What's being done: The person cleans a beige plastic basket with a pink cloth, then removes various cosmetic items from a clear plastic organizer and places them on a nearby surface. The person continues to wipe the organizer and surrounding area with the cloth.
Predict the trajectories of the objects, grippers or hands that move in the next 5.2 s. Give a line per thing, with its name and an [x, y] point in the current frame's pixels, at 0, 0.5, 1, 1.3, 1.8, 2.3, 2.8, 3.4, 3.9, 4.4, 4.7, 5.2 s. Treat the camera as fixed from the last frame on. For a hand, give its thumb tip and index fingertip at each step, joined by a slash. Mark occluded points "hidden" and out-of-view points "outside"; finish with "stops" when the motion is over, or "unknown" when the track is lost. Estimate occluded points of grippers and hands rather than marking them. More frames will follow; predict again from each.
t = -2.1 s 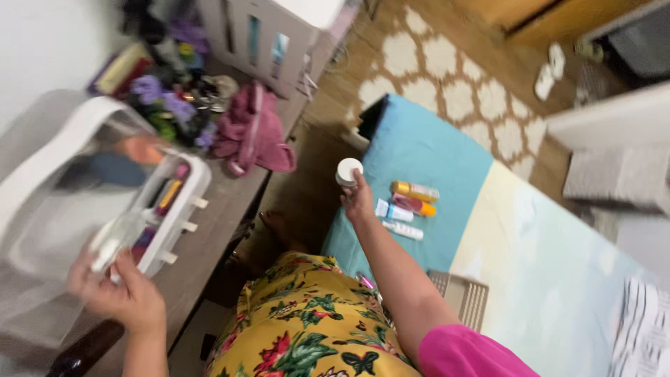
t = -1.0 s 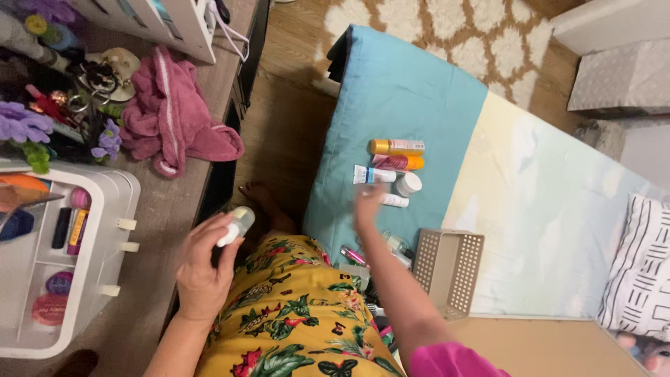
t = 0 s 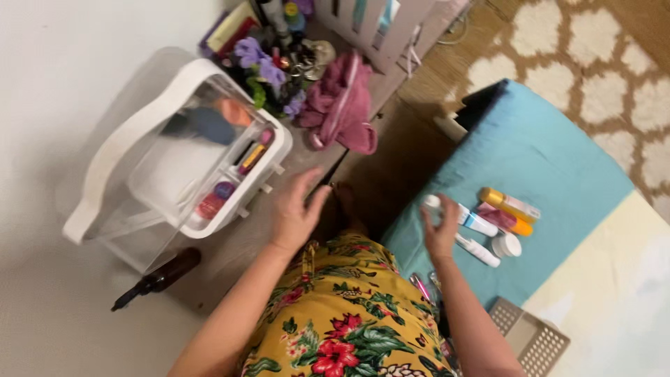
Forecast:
clear bottle with white nozzle cap: [432, 207] [444, 230] [445, 232] stops
jar with dark blue lid: [213, 125] [213, 125] [181, 121] [178, 120] [180, 126] [223, 180] [247, 183] [273, 173] [414, 157] [466, 177] stops
black cosmetic tube: [178, 125] [178, 125] [178, 125] [178, 125] [178, 125] [178, 125] [178, 125] [178, 125] [197, 156] [222, 199] [308, 186] [389, 177]
left hand: [325, 188]/[317, 169] [203, 143]/[157, 126] [208, 127]/[153, 115] [203, 132]/[152, 117] [199, 133]/[155, 126] [224, 195]/[183, 177] [231, 196]/[189, 166] [175, 138]/[131, 134] [197, 163]/[168, 153] [243, 207]/[232, 194] [302, 197]/[298, 181] [386, 183]/[389, 166]
right hand: [422, 209]/[438, 195] [447, 228]/[459, 215] [452, 239]/[464, 223] [440, 241]/[449, 227] [355, 188]/[352, 166] [235, 204]/[216, 154] [249, 210]/[246, 174] [268, 202]/[268, 149] [410, 164]/[432, 154] [461, 184]/[483, 177] [453, 185]/[487, 169] [389, 201]/[399, 167]

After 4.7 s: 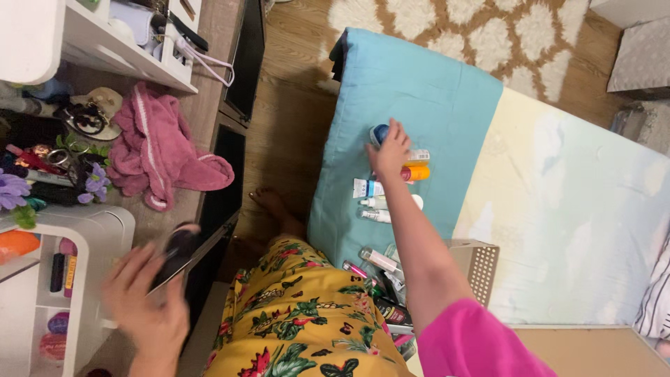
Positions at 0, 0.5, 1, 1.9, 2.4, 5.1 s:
black cosmetic tube: [175, 257] [252, 211] [388, 117] [375, 148] stops
left hand: [175, 270]/[157, 259] [253, 217]/[244, 200] [226, 214]/[206, 191] outside outside outside
right hand: [367, 148]/[390, 120] [274, 227]/[267, 188] [381, 128]/[392, 120] [355, 133]/[359, 111] [168, 246]/[150, 236] [340, 191]/[355, 182]

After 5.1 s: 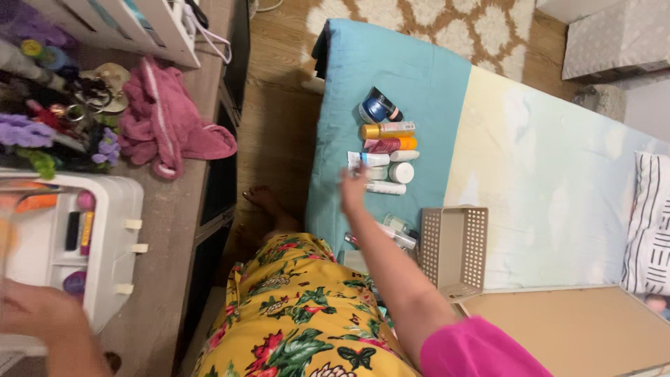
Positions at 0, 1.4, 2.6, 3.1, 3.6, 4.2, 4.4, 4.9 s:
amber bottle with dark cap: hidden [323, 178] [379, 178] [384, 187] stops
orange tube with blue cap: [31, 199] [22, 185] [119, 257] [250, 217] [301, 175] [358, 146] stops
left hand: [26, 276]/[2, 269] [47, 211]/outside [142, 255]/[109, 248] [257, 228]/[243, 206] [246, 227]/[217, 192] [70, 308]/[36, 294] [50, 323]/[24, 316] [31, 325]/[12, 317]
right hand: [342, 170]/[355, 162] [312, 187]/[318, 180] [359, 187]/[376, 185] [257, 229]/[253, 193] [296, 188]/[302, 176] [351, 153]/[365, 151] [356, 148]/[369, 148] [350, 152]/[366, 152]

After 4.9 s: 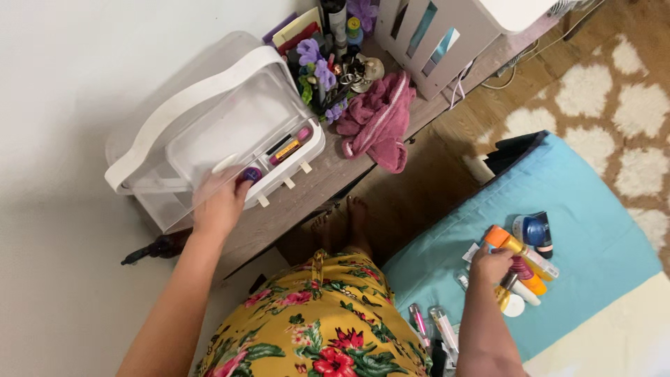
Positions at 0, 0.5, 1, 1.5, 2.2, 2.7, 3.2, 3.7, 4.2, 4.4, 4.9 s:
orange tube with blue cap: [495, 239] [477, 242] stops
small round purple tin: [251, 175] [260, 173] [270, 172] [279, 170] hidden hidden hidden hidden [527, 266] [525, 261] [520, 246]
round coral-pink tin: [232, 180] [232, 180] [232, 180] [232, 180] [232, 180] [229, 180] [359, 177] [513, 255] [488, 257] stops
left hand: [248, 183]/[244, 170] [255, 179]/[248, 174] [246, 175]/[233, 165] [244, 200]/[233, 192] [263, 214]/[233, 193] [264, 216]/[238, 195] [331, 221]/[334, 191] [412, 232]/[431, 201] [409, 228]/[421, 193] [413, 229]/[424, 194] [415, 233]/[427, 198]
right hand: [486, 239]/[499, 249] [382, 198]/[390, 196] [271, 189]/[269, 170] [263, 176]/[264, 166] [229, 180]/[241, 175] [222, 178]/[242, 188] [372, 186]/[371, 184] [515, 257]/[514, 259] [528, 262]/[528, 263] [525, 257]/[528, 256] [491, 258]/[498, 252]

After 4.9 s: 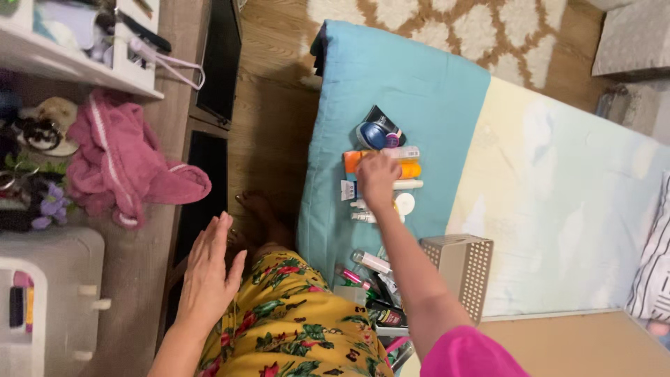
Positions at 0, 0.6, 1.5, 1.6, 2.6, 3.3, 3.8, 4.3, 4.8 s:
small round pink lip balm: [22, 279] [22, 279] hidden hidden [84, 262] [396, 174] [393, 167] stops
yellow lip balm stick: [29, 309] [29, 309] [1, 293] [5, 291] outside [224, 242] [255, 237] [286, 225] [384, 152]
left hand: [243, 251]/[222, 211] [14, 336]/outside [29, 293]/[4, 293] [33, 296]/[10, 292] outside [225, 251]/[221, 231] [254, 247]/[251, 227] [281, 235]/[274, 214] [190, 255]/[174, 233]
right hand: [372, 169]/[374, 159] [210, 227]/[196, 221] [11, 266]/[4, 258] [15, 263]/[8, 254] [130, 229]/[127, 216] [396, 158]/[403, 157] [403, 161]/[404, 154] [296, 219]/[289, 211] [385, 154]/[384, 141]

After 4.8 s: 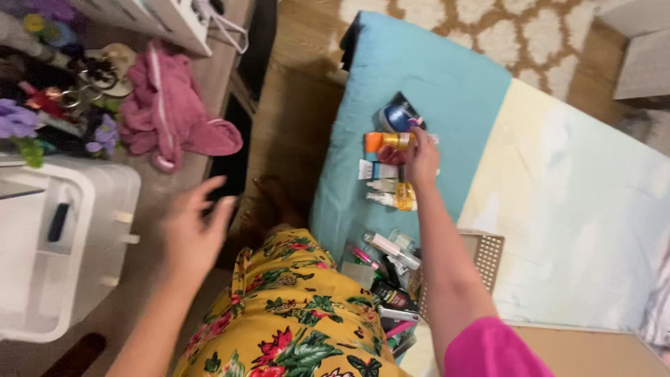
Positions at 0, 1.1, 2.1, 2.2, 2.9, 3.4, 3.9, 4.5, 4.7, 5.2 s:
black lipstick tube: [58, 222] [67, 216] [149, 197] [153, 194] [156, 190] [144, 192] [152, 179] [172, 186] [243, 171] [439, 176]
left hand: [229, 203]/[216, 181] [74, 231]/[51, 223] [66, 202]/[82, 204] [66, 202]/[80, 198] [86, 207]/[80, 199] [73, 198]/[82, 197] [55, 206]/[63, 198] [168, 215]/[162, 216] [237, 200]/[222, 180] [282, 221]/[276, 196]
right hand: [411, 145]/[412, 131] [292, 166]/[285, 156] [148, 213]/[141, 209] [153, 212]/[147, 206] [155, 207]/[150, 202] [144, 209]/[139, 204] [151, 192]/[145, 195] [169, 198]/[160, 196] [244, 183]/[238, 178] [431, 172]/[433, 171]

